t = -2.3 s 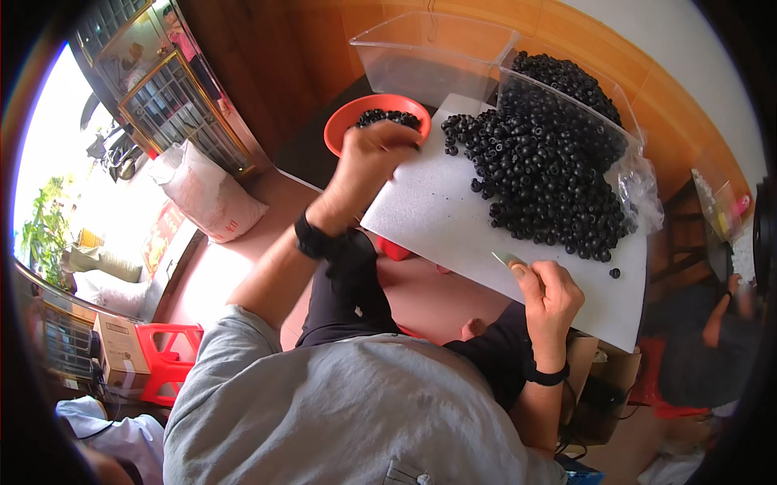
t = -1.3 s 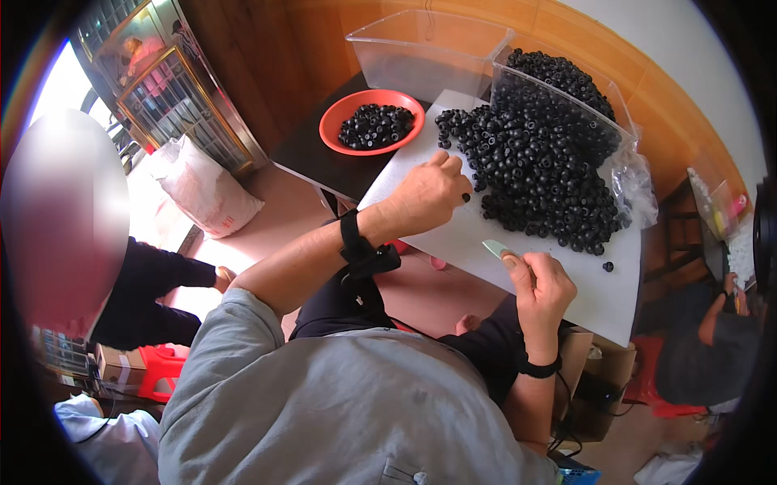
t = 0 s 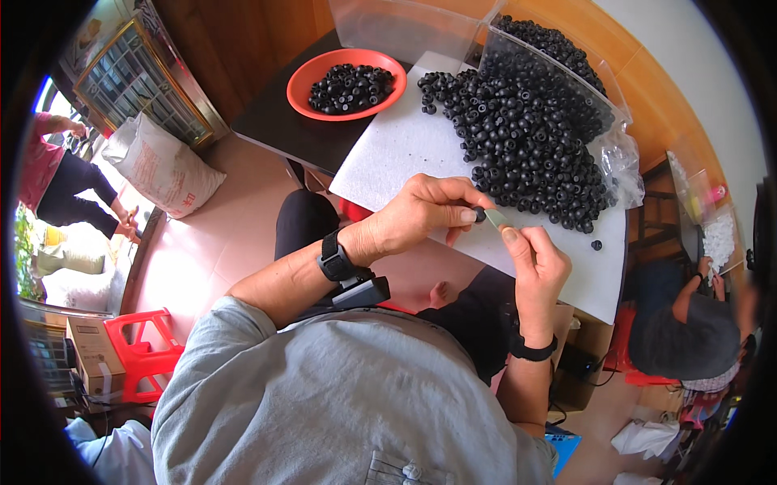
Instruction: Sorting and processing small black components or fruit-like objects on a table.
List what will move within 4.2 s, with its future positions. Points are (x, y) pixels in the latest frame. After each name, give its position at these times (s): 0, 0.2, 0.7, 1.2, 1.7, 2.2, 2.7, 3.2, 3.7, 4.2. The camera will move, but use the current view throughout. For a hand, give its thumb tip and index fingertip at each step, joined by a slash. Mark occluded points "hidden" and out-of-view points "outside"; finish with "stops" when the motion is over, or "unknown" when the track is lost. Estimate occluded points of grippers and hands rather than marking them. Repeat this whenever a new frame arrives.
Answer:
small black plastic cap: (480, 215) (479, 215) (476, 216) (481, 198) hidden hidden hidden hidden hidden hidden
small black plastic cap: hidden hidden hidden hidden hidden (469, 184) (470, 191) (478, 212) stops
left hand: (472, 217)/(490, 212) (473, 218)/(491, 213) (468, 216)/(490, 213) (469, 205)/(493, 193) (427, 148)/(431, 133) (465, 191)/(468, 183) (463, 192)/(475, 189) (476, 211)/(490, 206) stops

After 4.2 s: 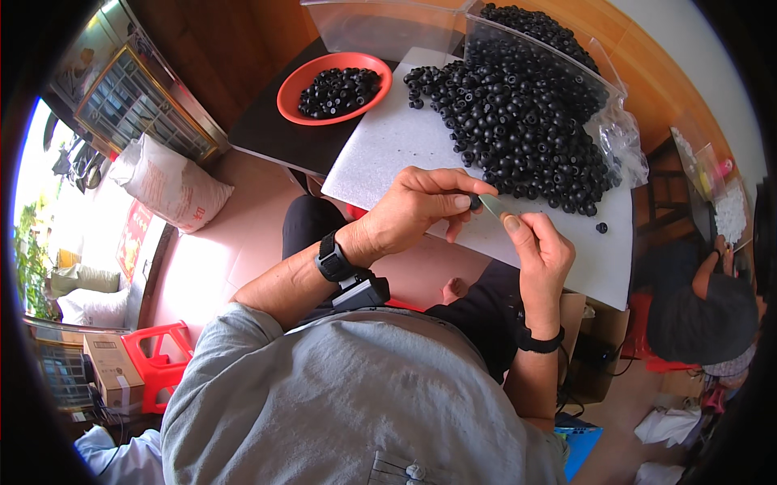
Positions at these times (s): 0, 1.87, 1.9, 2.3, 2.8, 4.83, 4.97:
small metal knife: (497, 207) (494, 214) (494, 214) (493, 217) (492, 215) (516, 196) (505, 192)
left hand: (468, 200)/(489, 194) (465, 202)/(488, 200) (465, 203)/(488, 200) (466, 201)/(487, 200) (463, 201)/(485, 200) (316, 169)/(322, 173) (335, 184)/(340, 186)
right hand: (510, 216)/(517, 228) (506, 221)/(514, 232) (506, 221)/(514, 232) (504, 223)/(512, 231) (503, 221)/(512, 230) (527, 212)/(530, 205) (516, 203)/(522, 196)

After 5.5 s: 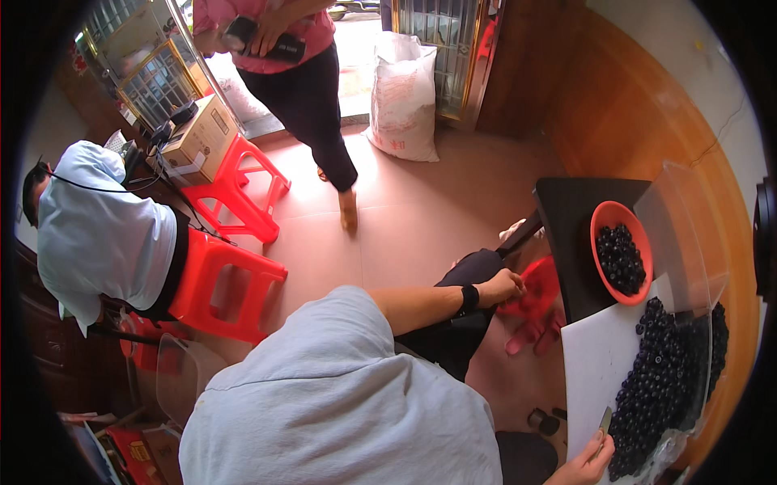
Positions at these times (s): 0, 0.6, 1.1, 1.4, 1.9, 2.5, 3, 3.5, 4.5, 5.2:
small metal knife: (605, 423) (601, 421) (597, 416) (595, 415) (613, 471) outside outside (599, 478) (594, 460) hidden
small black plastic cap: outside outside outside outside outside outside (601, 472) hidden hidden (603, 381)
left hand: (522, 297)/(523, 298) (521, 304)/(522, 305) (513, 301)/(515, 303) (486, 370)/(484, 367) (588, 418)/(593, 418) (580, 433)/(592, 434) (578, 465)/(591, 469) (585, 469)/(595, 467) (593, 443)/(598, 443) (594, 378)/(602, 380)
right hand: (607, 433)/(605, 432) (597, 435)/(602, 433) (596, 425)/(598, 429) (595, 424)/(595, 431) (601, 484)/outside outside outside (589, 484)/outside (587, 469)/(590, 469) (583, 453)/(588, 455)

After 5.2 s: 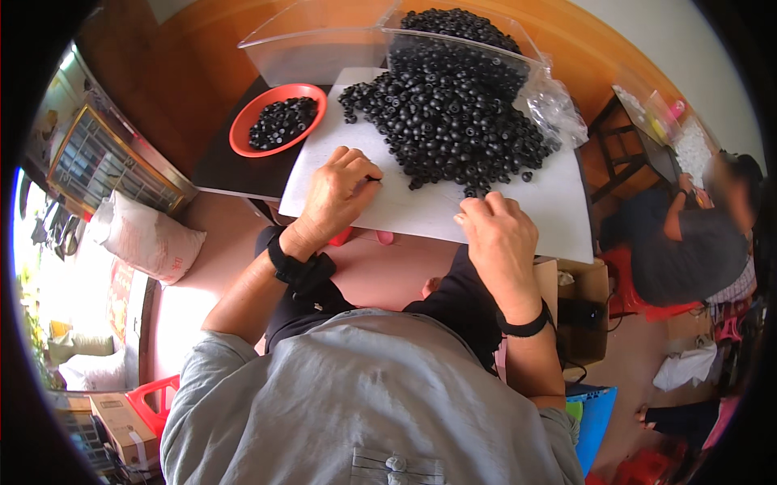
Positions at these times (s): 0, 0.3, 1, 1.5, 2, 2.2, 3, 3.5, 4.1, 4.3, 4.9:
small metal knife: hidden hidden (412, 200) (407, 192) (409, 192) (410, 191) (419, 182) (418, 186) (414, 188) (419, 191) (416, 199)
small black plastic cap: (370, 178) (377, 175) (363, 175) (357, 185) (366, 182) (370, 182) (388, 178) (388, 181) (386, 183) (385, 182) (324, 135)
left hand: (373, 185)/(378, 176) (367, 181)/(375, 171) (359, 178)/(361, 171) (364, 176)/(351, 175) (364, 187)/(364, 178) (365, 187)/(366, 175) (389, 178)/(405, 171) (389, 182)/(405, 173) (389, 183)/(403, 180) (388, 183)/(404, 178) (324, 146)/(334, 129)
right hand: (464, 215)/(470, 209) (446, 199)/(458, 201) (430, 205)/(435, 203) (423, 199)/(431, 197) unknown

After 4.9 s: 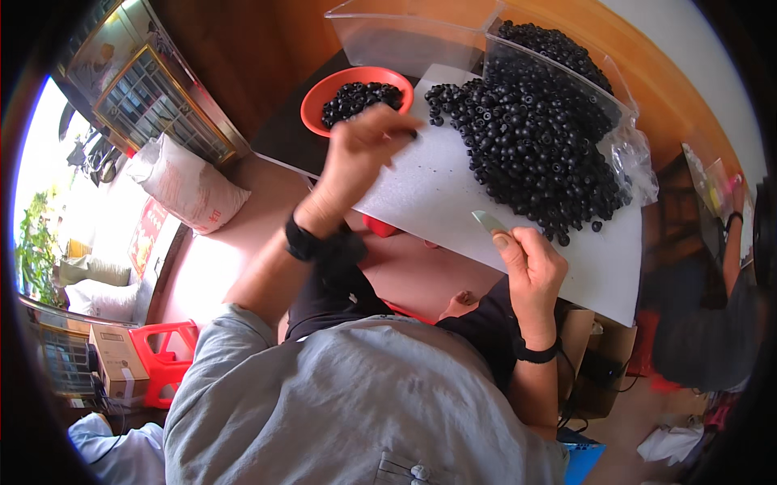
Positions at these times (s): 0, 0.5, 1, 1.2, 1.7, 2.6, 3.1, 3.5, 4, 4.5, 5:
small metal knife: (490, 224) (528, 245) (553, 257) (549, 252) (510, 251) (524, 227) (501, 209) (497, 211) (495, 213) (501, 214) (488, 222)
left hand: (408, 144)/(423, 128) (483, 196)/(492, 185) (514, 214)/(521, 208) (511, 221)/(517, 216) (473, 209)/(478, 204) (482, 208)/(490, 197) (473, 202)/(489, 192) (472, 202)/(491, 195) (472, 206)/(489, 201) (475, 209)/(493, 200) (472, 213)/(491, 210)
right hand: (502, 232)/(513, 243) (532, 252)/(540, 258) (558, 270)/(563, 276) (556, 266)/(562, 272) (521, 262)/(531, 258) (532, 239)/(537, 248) (510, 216)/(516, 234) (507, 217)/(516, 238) (505, 220)/(516, 242) (511, 221)/(518, 240) (501, 225)/(516, 247)

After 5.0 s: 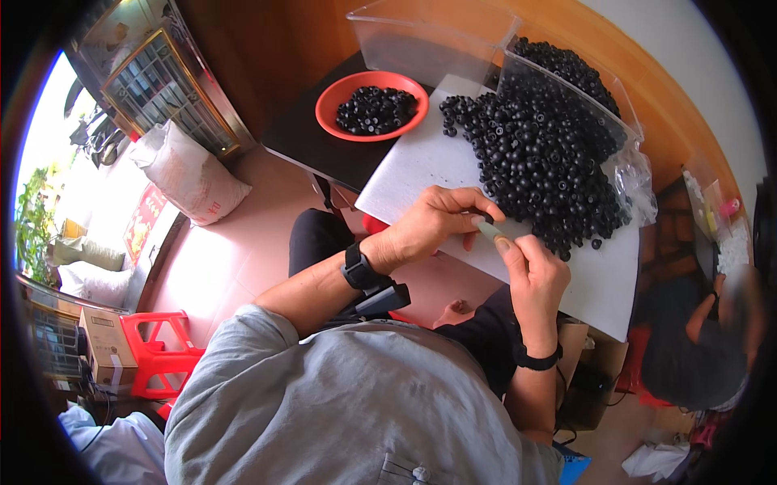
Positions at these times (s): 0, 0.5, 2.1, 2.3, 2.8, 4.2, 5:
small metal knife: (492, 233) (578, 256) (497, 220) (493, 215) (495, 225) (491, 231) (576, 267)
small black plastic cap: hidden hidden (481, 217) (468, 203) (473, 213) (473, 220) hidden
left hand: (477, 224)/(496, 222) (394, 122)/(400, 105) (475, 216)/(484, 214) (462, 204)/(473, 204) (470, 211)/(489, 208) (470, 218)/(487, 216) (543, 253)/(559, 245)
right hand: (505, 237)/(517, 258) (580, 269)/(567, 281) (508, 229)/(516, 245) (499, 224)/(504, 240) (502, 229)/(513, 251) (496, 237)/(514, 261) (578, 277)/(573, 279)

